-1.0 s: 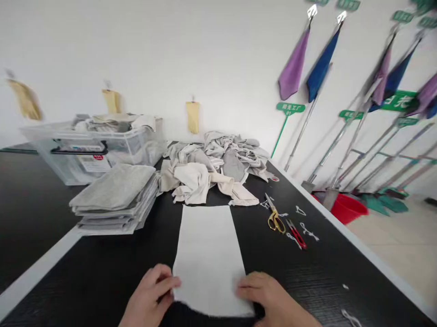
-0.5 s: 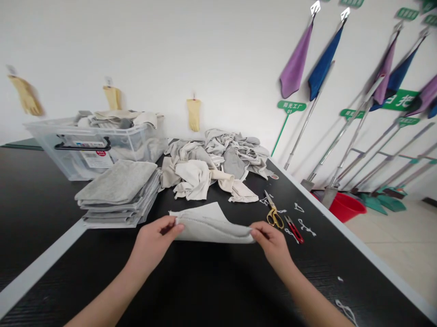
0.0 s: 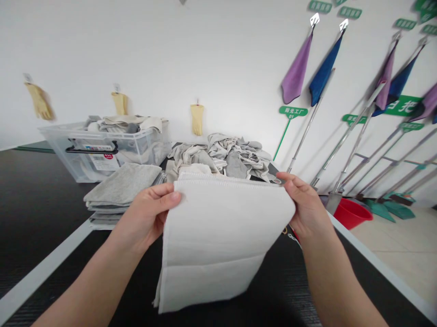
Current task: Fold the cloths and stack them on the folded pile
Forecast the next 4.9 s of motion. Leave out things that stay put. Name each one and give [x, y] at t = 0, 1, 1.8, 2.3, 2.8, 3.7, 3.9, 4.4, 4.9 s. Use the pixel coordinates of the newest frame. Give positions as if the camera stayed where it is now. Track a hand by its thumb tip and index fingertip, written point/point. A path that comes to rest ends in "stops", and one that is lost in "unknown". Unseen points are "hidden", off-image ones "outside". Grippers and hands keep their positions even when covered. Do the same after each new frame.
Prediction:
white cloth: [217, 238] [215, 269] [215, 269] [207, 268] [207, 267] [206, 265] stops
left hand: [184, 194]/[186, 192] [189, 214]/[188, 215] [195, 208]/[197, 214] [195, 211]/[193, 214] [193, 209]/[193, 212] [189, 208]/[191, 210] [189, 211]/[189, 211] [190, 211]/[190, 209] [192, 209]/[193, 209]
right hand: [283, 180]/[276, 175] [229, 225]/[228, 221] [230, 220]/[229, 216] [230, 217]/[228, 210] [217, 214]/[214, 209] [226, 212]/[229, 214] [227, 212]/[229, 215] [228, 213]/[228, 209] [227, 213]/[228, 210]

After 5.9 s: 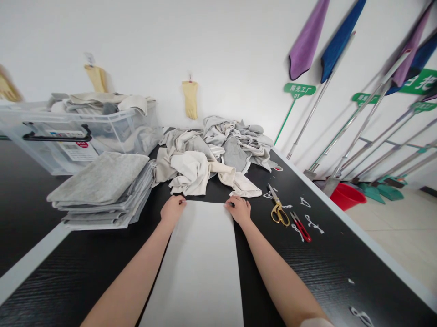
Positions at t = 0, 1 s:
white cloth: [198, 263] [209, 260]
left hand: [185, 202]/[185, 202] outside/[184, 319]

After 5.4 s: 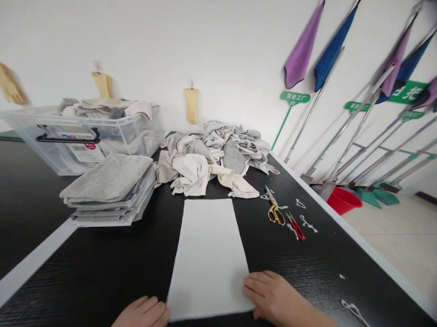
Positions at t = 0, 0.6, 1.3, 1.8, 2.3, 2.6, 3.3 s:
white cloth: [209, 254] [206, 269] [201, 256] [200, 250] [200, 255] [199, 251] [203, 259]
right hand: [251, 316]/[242, 294] [261, 318]/outside [240, 234]/[236, 221] [229, 221]/[226, 212] [207, 245]/[206, 224] [212, 234]/[216, 219] [230, 255]/[230, 253]

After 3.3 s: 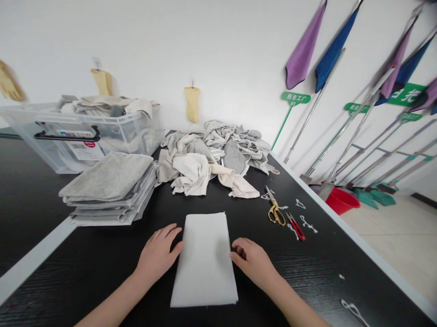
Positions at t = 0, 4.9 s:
right hand: [232, 254]/[232, 252] [231, 238]/[229, 233]

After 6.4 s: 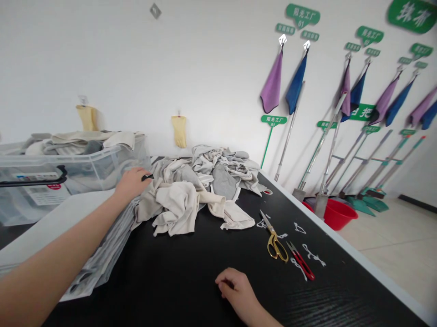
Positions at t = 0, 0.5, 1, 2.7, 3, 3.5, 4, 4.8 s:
grey cloth: hidden hidden hidden hidden hidden [177, 161] [182, 153] [181, 252]
left hand: [151, 178]/[150, 174] [186, 183]/[179, 173] [192, 192]/[190, 187] [200, 184]/[196, 182] unknown

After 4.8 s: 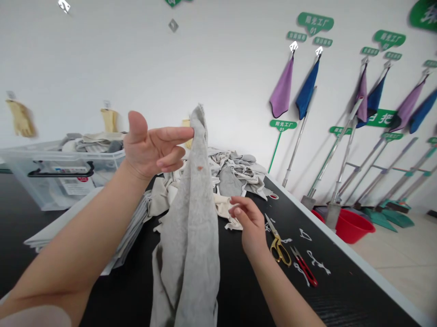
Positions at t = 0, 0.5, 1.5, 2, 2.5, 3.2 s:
grey cloth: [191, 236] [184, 251] [200, 257] [216, 257] [214, 250] [206, 270]
left hand: [131, 108]/[185, 131] [155, 122]/[183, 138] [199, 195]/[210, 188] [201, 195]/[214, 194] unknown
right hand: [236, 210]/[233, 201] [203, 226]/[198, 218] [219, 205]/[214, 205] [229, 198]/[221, 198] [244, 195]/[242, 199] [221, 211]/[218, 212]

